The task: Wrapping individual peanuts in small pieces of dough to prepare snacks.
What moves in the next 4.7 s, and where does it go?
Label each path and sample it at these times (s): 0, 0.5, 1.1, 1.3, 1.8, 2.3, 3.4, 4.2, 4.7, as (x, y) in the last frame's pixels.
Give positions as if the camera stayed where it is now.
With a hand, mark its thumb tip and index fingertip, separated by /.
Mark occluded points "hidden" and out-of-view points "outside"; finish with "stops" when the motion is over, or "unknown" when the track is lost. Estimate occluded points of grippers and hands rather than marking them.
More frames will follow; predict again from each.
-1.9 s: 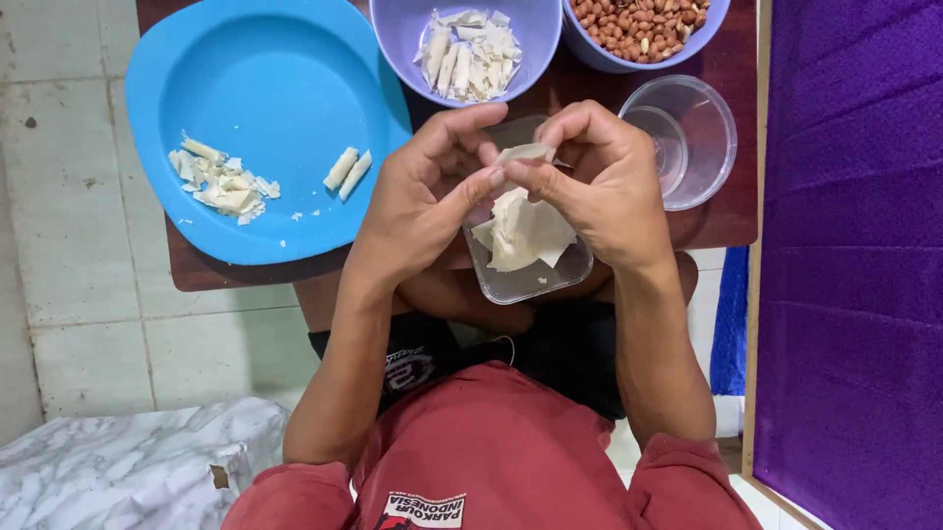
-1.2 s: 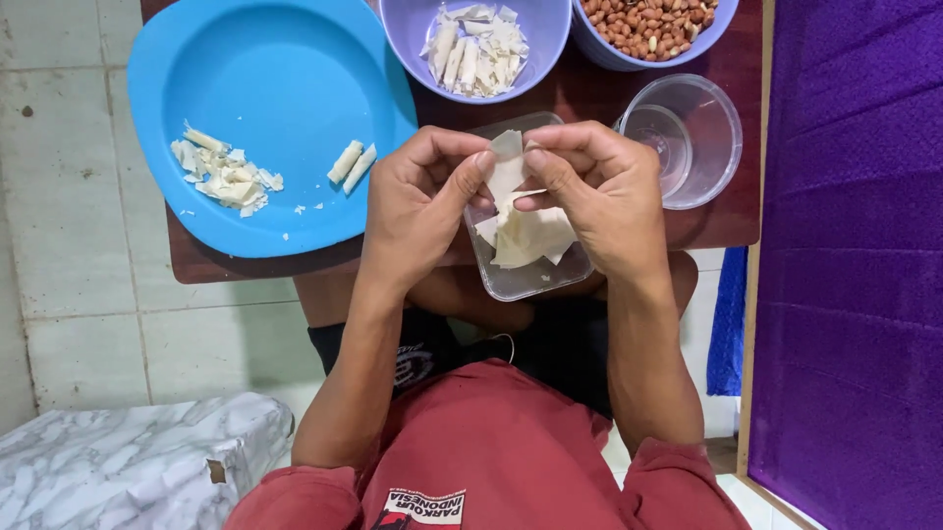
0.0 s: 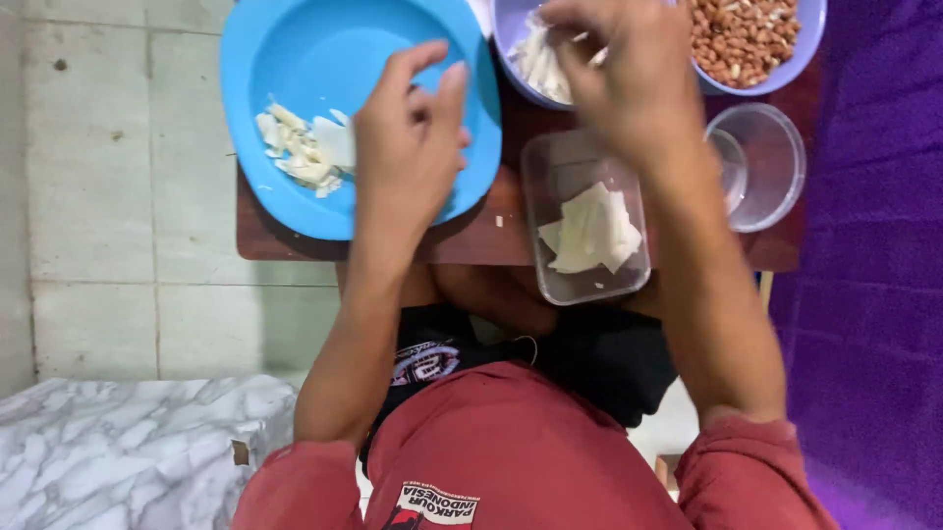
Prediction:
purple bowl for dough scraps: (553, 41) (563, 74) (568, 71) (567, 67) (573, 67) (581, 51) (579, 40) (570, 50) (494, 46)
left hand: (464, 78)/(450, 51) (515, 100)/(501, 35) (514, 106)/(499, 38) (513, 106)/(497, 42) (519, 103)/(504, 35) (524, 84)/(510, 19) (510, 82)/(501, 9) (489, 76)/outside (428, 74)/outside
right hand: (562, 42)/(543, 7) (589, 67)/(577, 39) (583, 64)/(565, 48) (550, 72)/(560, 48) (575, 55)/(546, 37) outside/(622, 16) (539, 76)/(532, 41) (639, 139)/(637, 117) (503, 64)/(501, 22)

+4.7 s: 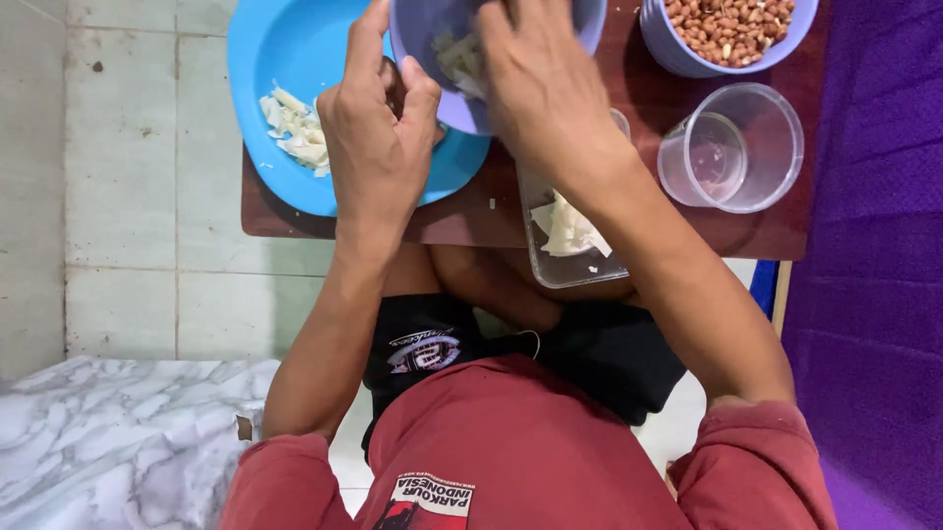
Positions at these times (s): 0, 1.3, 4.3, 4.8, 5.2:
blue plastic plate: (317, 74) (317, 74) (316, 37) (341, 42) (362, 45)
purple bowl for dough scraps: (479, 41) (323, 69) (432, 116) stops
left hand: (411, 69)/outside (158, 68)/(204, 39) outside (272, 9)/outside (293, 32)/outside
right hand: (489, 59)/(484, 17) (434, 38)/(430, 72) unknown

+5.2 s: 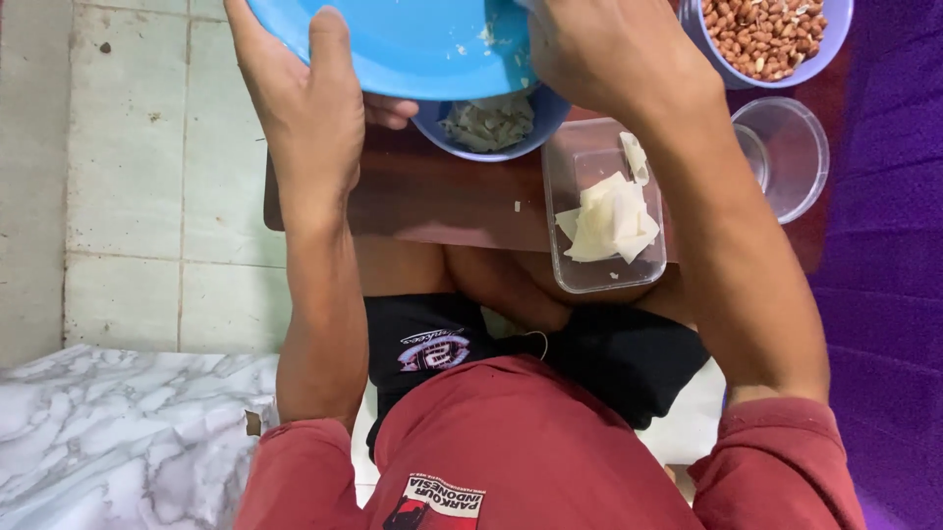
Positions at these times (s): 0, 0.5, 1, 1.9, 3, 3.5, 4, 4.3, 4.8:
blue plastic plate: (413, 37) (412, 38) (399, 28) (398, 34) (391, 45) (373, 43) (256, 34) (274, 36) (391, 40)
purple bowl for dough scraps: (489, 118) (489, 118) (489, 118) (489, 118) (489, 118) (489, 118) (489, 118) (542, 96) (688, 147)
pile of dough scraps: (489, 122) (489, 122) (489, 122) (489, 122) (489, 122) (489, 122) (489, 122) (535, 126) (705, 184)
left hand: (327, 20)/outside (328, 22)/outside (313, 14)/outside outside outside outside outside (213, 61)/(177, 22) (320, 64)/(286, 67)

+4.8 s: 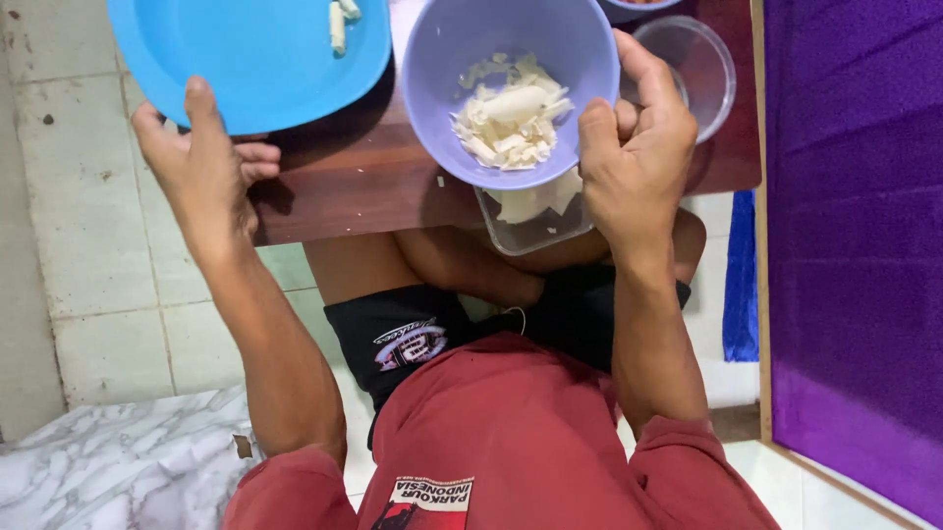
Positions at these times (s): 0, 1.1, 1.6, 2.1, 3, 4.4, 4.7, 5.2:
blue plastic plate: (250, 44) (247, 134) stops
purple bowl for dough scraps: (510, 84) outside outside outside outside outside outside hidden
pile of dough scraps: (510, 118) outside outside outside (913, 398) outside hidden hidden
left hand: (197, 85)/(176, 96) (815, 213)/(824, 150) (868, 240)/(888, 219) (832, 283)/(828, 253) (817, 333)/(852, 304) (720, 503)/(713, 479) (771, 379)/(800, 353) (433, 248)/(440, 165)
right hand: (598, 110)/(610, 32) (931, 287)/outside outside (938, 340)/(930, 333) (913, 376)/(925, 365) outside (831, 376)/(816, 357) (511, 230)/(505, 167)

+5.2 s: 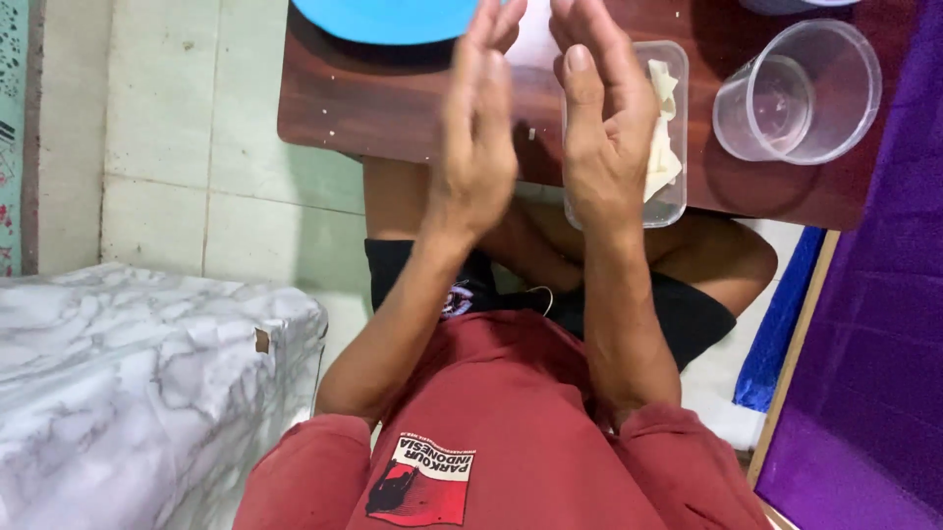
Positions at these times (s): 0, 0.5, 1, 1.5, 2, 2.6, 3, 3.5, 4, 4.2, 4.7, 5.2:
blue plastic plate: (383, 15) (383, 15) (383, 15) (383, 15) (383, 15) (383, 15) (383, 15) (383, 15) (363, 19) (354, 27) (335, 17) (360, 1)
curled dough wrapper: (663, 85) (663, 85) (644, 58) (638, 21) (639, 52) (616, 42) (591, 58) (568, 39) outside (491, 16) (429, 52) (431, 43)
left hand: (505, 74)/outside (460, 23)/outside (631, 61)/(666, 43) (628, 44)/(635, 14) (631, 74)/(635, 48) (607, 47)/outside (605, 52)/(598, 42) (526, 25)/(528, 10) (418, 118)/(415, 104) (412, 105)/(410, 66) (429, 83)/(422, 42) (455, 64)/(450, 14)
right hand: (578, 59)/outside (536, 117)/(503, 33) (641, 205)/(671, 160) (691, 160)/(715, 127) (638, 70)/(660, 43) (630, 60)/(653, 41) (611, 66)/(616, 62) (597, 23)/(589, 6) outside (492, 4)/outside (483, 22)/(473, 5) (538, 8)/outside

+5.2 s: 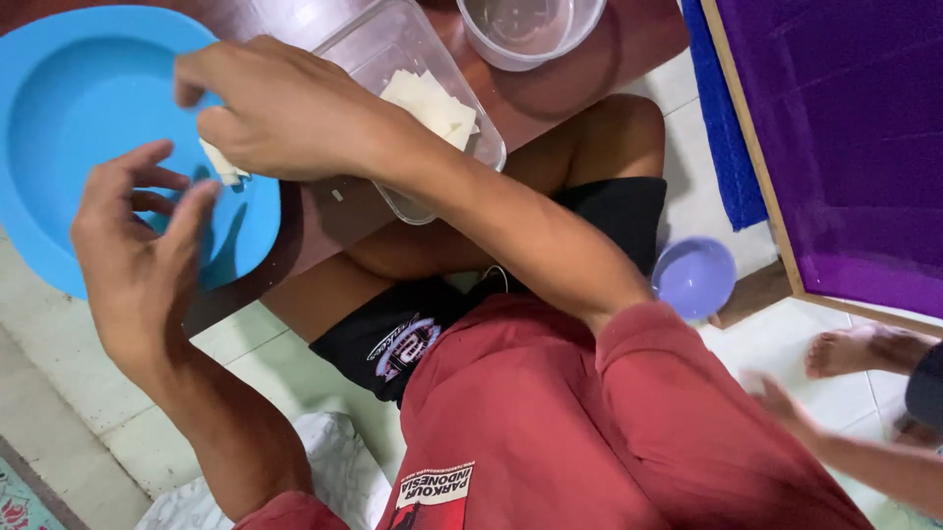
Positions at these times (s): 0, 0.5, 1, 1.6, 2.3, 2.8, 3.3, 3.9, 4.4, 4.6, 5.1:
blue plastic plate: (121, 132) (121, 132) (121, 132) (121, 132) (121, 132) (121, 132) (121, 132) (121, 132) (121, 132) (121, 132) (53, 154)
purple bowl for dough scraps: (693, 278) (693, 278) (693, 278) (693, 278) (693, 278) (693, 278) (709, 214) (796, 181) (83, 84) (54, 21) (104, 16)
curled dough wrapper: (215, 155) (294, 124) (231, 130) (136, 131) (144, 155) stops
left hand: (203, 191)/(167, 151) (242, 131)/(239, 136) (162, 154)/(165, 146) (70, 177)/(50, 168) (458, 91)/(466, 61) (626, 146)/(656, 93) (693, 194)/(693, 185) (738, 150)/(725, 157) outside (198, 248)/(146, 204) (195, 217)/(164, 187)
right hand: (228, 119)/(205, 104) (270, 148)/(251, 104) (186, 149)/(176, 138) (129, 163)/(104, 113) (492, 65)/(484, 52) (690, 104)/(698, 83) (721, 248)/(744, 242) (839, 222)/(827, 207) outside outside outside

